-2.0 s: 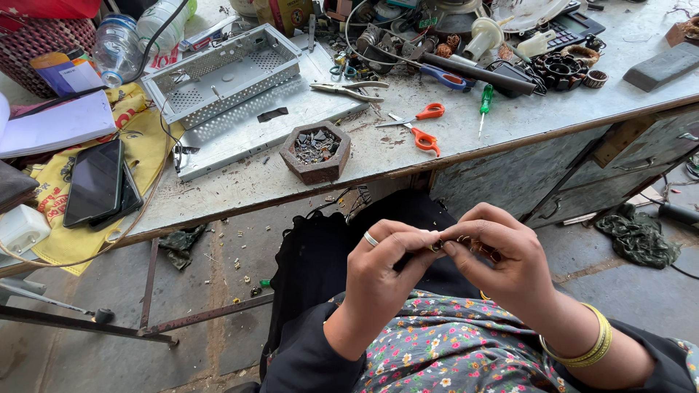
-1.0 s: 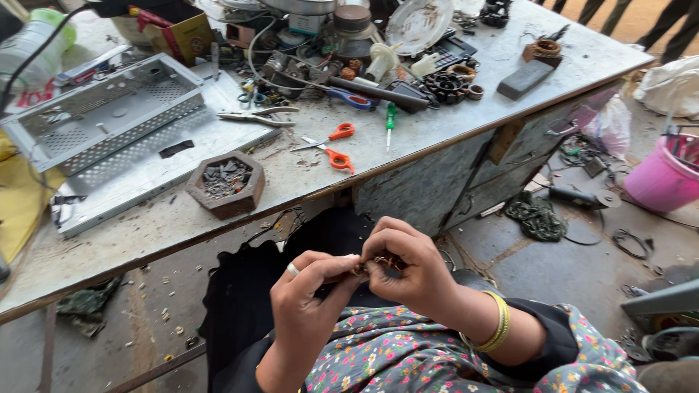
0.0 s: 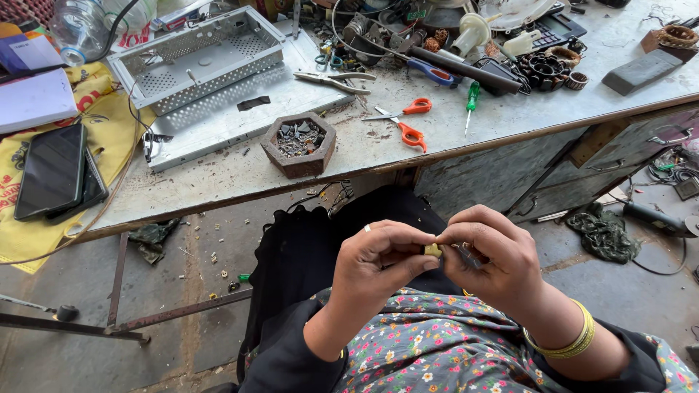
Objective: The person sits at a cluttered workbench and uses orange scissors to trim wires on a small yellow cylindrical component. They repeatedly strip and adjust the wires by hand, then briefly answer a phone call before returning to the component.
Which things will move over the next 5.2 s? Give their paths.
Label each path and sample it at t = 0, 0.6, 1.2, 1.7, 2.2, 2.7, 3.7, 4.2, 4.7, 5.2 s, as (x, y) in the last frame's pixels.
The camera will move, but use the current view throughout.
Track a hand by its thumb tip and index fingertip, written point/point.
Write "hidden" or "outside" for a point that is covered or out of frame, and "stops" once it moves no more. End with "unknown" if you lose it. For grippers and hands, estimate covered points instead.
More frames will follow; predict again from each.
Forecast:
small yellow coil component: (433, 251) (431, 244) (436, 251) (430, 252) (429, 238) (409, 218) (345, 211) (281, 208) (324, 210) (335, 211)
bundle of copper wire: (472, 254) (476, 255) (473, 261) (464, 262) (482, 252) hidden hidden (337, 241) (339, 251) (342, 264)
left hand: (432, 262)/(430, 240) (428, 253)/(438, 235) (430, 259)/(431, 244) (421, 255)/(427, 241) (413, 239)/(422, 231) (398, 224)/(401, 204) (335, 205)/(346, 203) (269, 212)/(282, 203) (307, 211)/(324, 205) (320, 210)/(349, 207)
right hand: (443, 245)/(445, 236) (443, 248)/(442, 232) (447, 247)/(452, 243) (441, 253)/(447, 246) (445, 246)/(442, 229) (455, 223)/(448, 202) (357, 285)/(350, 250) (336, 286)/(307, 253) (352, 262)/(330, 239) (353, 279)/(329, 246)

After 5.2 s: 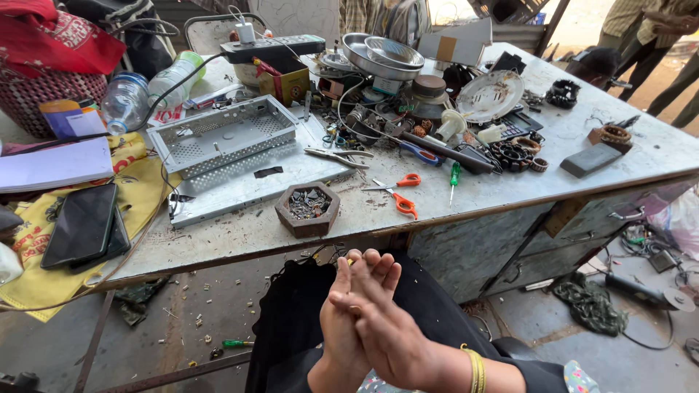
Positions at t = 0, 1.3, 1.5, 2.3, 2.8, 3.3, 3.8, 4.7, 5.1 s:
small yellow coil component: (349, 262) (296, 251) (303, 247) (349, 240) (355, 257) (366, 261) (385, 282) (383, 283) (393, 286)
orange-handled scissors: (396, 192) (396, 192) (396, 192) (396, 192) (416, 210) (442, 281) (419, 328) (411, 324) (412, 327)
left hand: (337, 261)/(362, 258) (284, 256)/(293, 247) (299, 254)/(301, 243) (349, 252)/(347, 231) (349, 263)/(353, 245) (359, 264)/(361, 248) (380, 287)/(384, 270) (383, 288)/(383, 273) (392, 294)/(392, 278)
right hand: (364, 326)/(343, 293) (374, 257)/(360, 251) (414, 145)/(407, 136) (450, 193)/(455, 178) (421, 216)/(424, 195) (443, 295)/(428, 267) (429, 363)/(399, 323) (423, 357)/(401, 331) (415, 363)/(393, 338)

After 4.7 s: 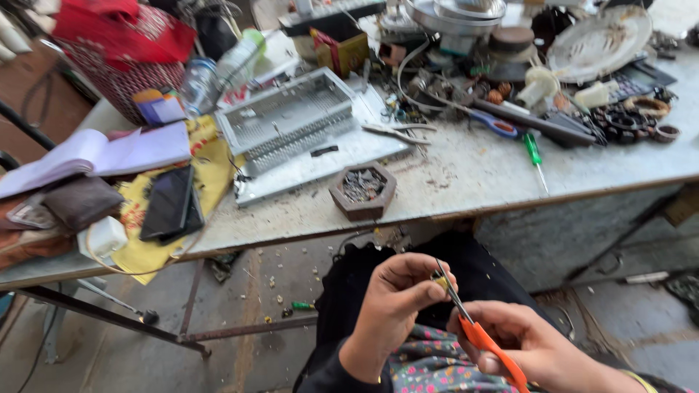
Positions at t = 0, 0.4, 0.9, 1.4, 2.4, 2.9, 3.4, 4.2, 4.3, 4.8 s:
small yellow coil component: (440, 282) (451, 287) (455, 288) (453, 275) (457, 278) (454, 279) (441, 260) (416, 254) (412, 259) (429, 268)
orange-handled scissors: (472, 327) (472, 331) (483, 330) (480, 318) (482, 316) (483, 318) (473, 319) (443, 318) (441, 323) (449, 333)
left hand: (440, 288)/(440, 270) (450, 296)/(451, 278) (454, 296)/(454, 280) (448, 276)/(456, 260) (453, 283)/(456, 267) (454, 286)/(455, 270) (433, 261)/(444, 252) (403, 253)/(419, 246) (397, 256)/(414, 250) (414, 258)/(433, 260)
right hand: (484, 366)/(460, 331) (473, 376)/(450, 339) (484, 371)/(467, 346) (466, 345)/(472, 330) (490, 349)/(456, 322) (485, 357)/(469, 333) (458, 355)/(464, 332) (452, 337)/(454, 287) (451, 344)/(447, 295) (446, 346)/(445, 284)

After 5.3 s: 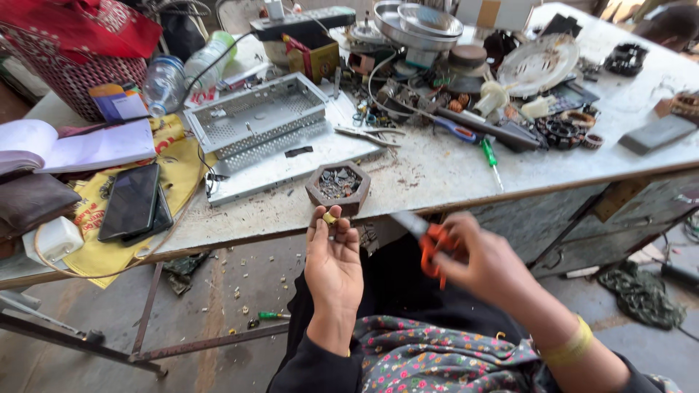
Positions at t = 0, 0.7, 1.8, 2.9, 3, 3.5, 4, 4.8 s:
small yellow coil component: (329, 218) (420, 249) (441, 264) (441, 269) (443, 266) (435, 263) (443, 249) (440, 263)
orange-handled scissors: (430, 240) (453, 163) stops
left hand: (319, 221)/(323, 209) (412, 251)/(408, 239) (427, 265)/(436, 252) (437, 275)/(436, 261) (435, 269)/(436, 256) (427, 258)/(429, 252) (381, 230)/(378, 212) (436, 268)/(436, 261)
right hand: (437, 259)/(446, 228) (425, 258)/(419, 234) (457, 270)/(450, 256) (450, 277)/(444, 260) (449, 275)/(443, 257) (443, 271)/(439, 257) (457, 261)/(453, 244) (451, 267)/(445, 252)

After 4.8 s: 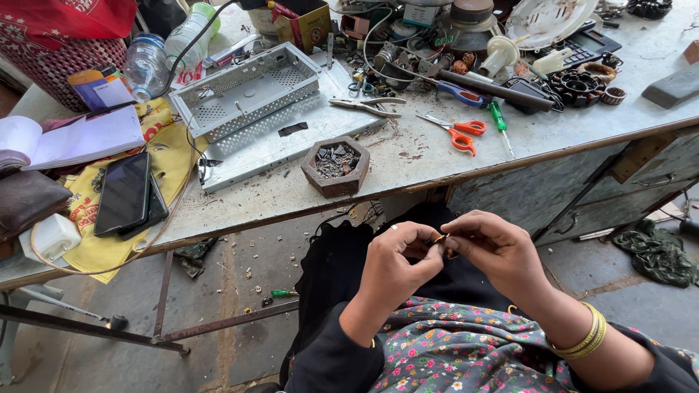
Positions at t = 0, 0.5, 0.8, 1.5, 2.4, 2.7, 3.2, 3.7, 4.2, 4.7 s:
small yellow coil component: (443, 240) (457, 238) (449, 238) (455, 240) (455, 245) (455, 245) (455, 254) (459, 254) (455, 249) (447, 236)
left hand: (439, 246)/(439, 238) (409, 230)/(417, 229) (450, 244)/(439, 233) (438, 240)/(447, 230) (442, 243)/(446, 240) (451, 249)/(450, 242) (449, 250)/(451, 247) (454, 255)/(454, 248) (447, 248)/(447, 241) (439, 240)/(441, 232)
right hand: (456, 243)/(449, 228) (466, 231)/(457, 219) (459, 237)/(454, 225) (468, 233)/(461, 222) (463, 245)/(461, 234) (463, 242)/(464, 234) (472, 227)/(463, 229) (466, 244)/(462, 241) (473, 233)/(457, 237) (464, 248)/(458, 230)

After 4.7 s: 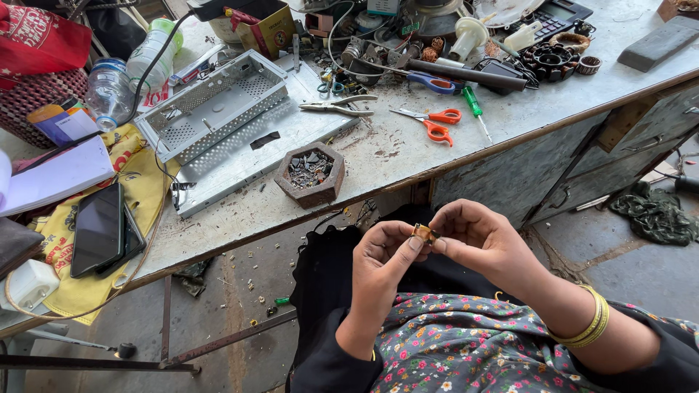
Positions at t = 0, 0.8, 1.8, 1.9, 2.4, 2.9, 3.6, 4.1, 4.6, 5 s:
small yellow coil component: (423, 234) (427, 238) (427, 239) (423, 241) (433, 251) (414, 237) (421, 229) (430, 232) (416, 229) (430, 234)
left hand: (414, 239)/(416, 230) (420, 241)/(423, 236) (419, 246)/(423, 241) (417, 246)/(421, 242) (419, 253)/(422, 252) (414, 244)/(416, 232) (410, 235)/(418, 226) (419, 239)/(426, 238) (404, 231)/(412, 228) (418, 235)/(425, 230)
right hand: (440, 244)/(433, 226) (438, 245)/(436, 235) (436, 243)/(442, 233) (433, 242)/(437, 234) (455, 193)/(450, 189) (432, 244)/(431, 232) (426, 238)/(421, 231) (433, 247)/(427, 239) (444, 237)/(435, 231) (439, 240)/(432, 235)

